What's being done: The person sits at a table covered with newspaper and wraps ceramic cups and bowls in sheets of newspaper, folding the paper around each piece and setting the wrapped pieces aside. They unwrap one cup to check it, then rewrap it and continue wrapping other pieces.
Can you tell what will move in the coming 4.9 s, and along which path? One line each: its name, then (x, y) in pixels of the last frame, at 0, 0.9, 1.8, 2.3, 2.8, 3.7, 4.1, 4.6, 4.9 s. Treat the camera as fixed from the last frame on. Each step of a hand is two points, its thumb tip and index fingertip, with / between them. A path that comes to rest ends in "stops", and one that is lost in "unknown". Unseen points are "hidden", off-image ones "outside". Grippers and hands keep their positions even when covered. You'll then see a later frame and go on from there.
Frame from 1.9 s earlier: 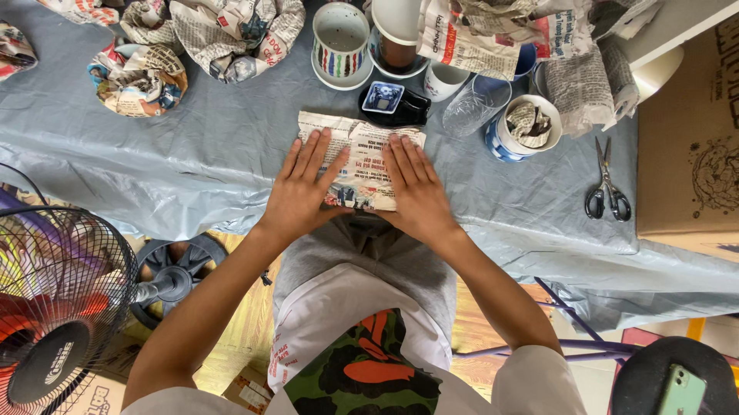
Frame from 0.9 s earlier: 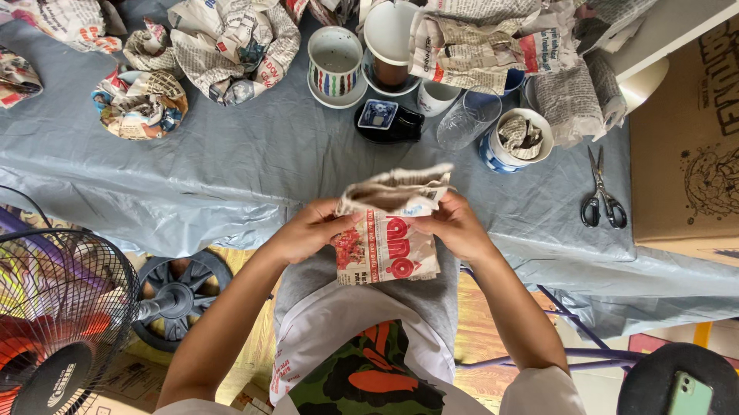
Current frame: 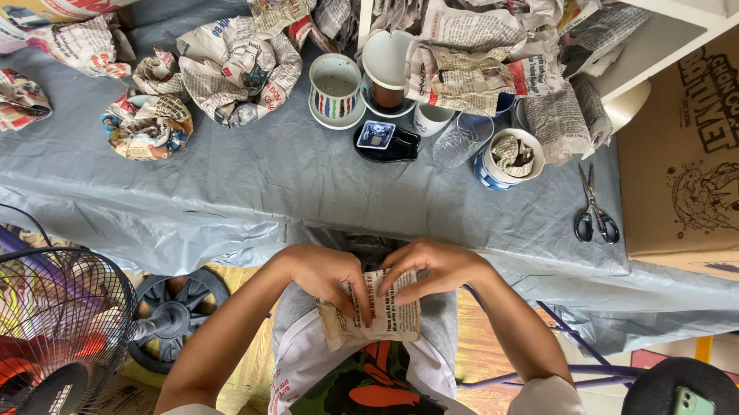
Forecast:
folded newspaper sheet with red print: (372, 308) (348, 188) (340, 49) (331, 36) (319, 27) stops
ceramic cup wrapped in colorful newspaper: (148, 126) (148, 126) (148, 126) (148, 126) (148, 126) (246, 177) (384, 187) (388, 196) (395, 197)
left hand: (349, 319)/(368, 323) (325, 174)/(328, 151) (331, 155)/(342, 140) (320, 150)/(326, 133) (205, 149)/(140, 132) (295, 204)/(232, 168) (401, 223)/(371, 169) (408, 232)/(368, 172) (400, 228)/(378, 185)
right hand: (406, 299)/(385, 293) (388, 223)/(374, 187) (380, 49)/(360, 23) (370, 56)/(357, 19) (243, 162)/(219, 134) (297, 206)/(265, 179) (406, 231)/(391, 196) (407, 238)/(390, 195) (425, 223)/(432, 192)

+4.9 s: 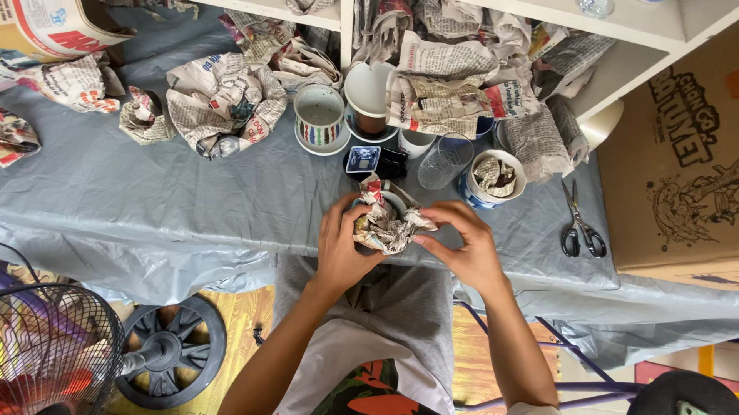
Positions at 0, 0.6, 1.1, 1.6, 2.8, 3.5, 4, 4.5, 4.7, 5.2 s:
left hand: (392, 247)/(368, 205) (373, 218)/(358, 200) (367, 220)/(385, 201) (373, 218)/(374, 207) (388, 235)/(399, 219) (384, 243)/(388, 221) (411, 241)/(400, 222) (343, 278)/(362, 267) (338, 281)/(352, 265) (349, 244)/(332, 239)
right hand: (415, 241)/(420, 210) (446, 220)/(444, 209) (431, 224)/(430, 198) (393, 231)/(407, 209) (402, 230)/(408, 215) (408, 237)/(417, 232) (402, 255)/(408, 216) (428, 250)/(426, 241) (426, 248)/(430, 245) (414, 260)/(426, 253)

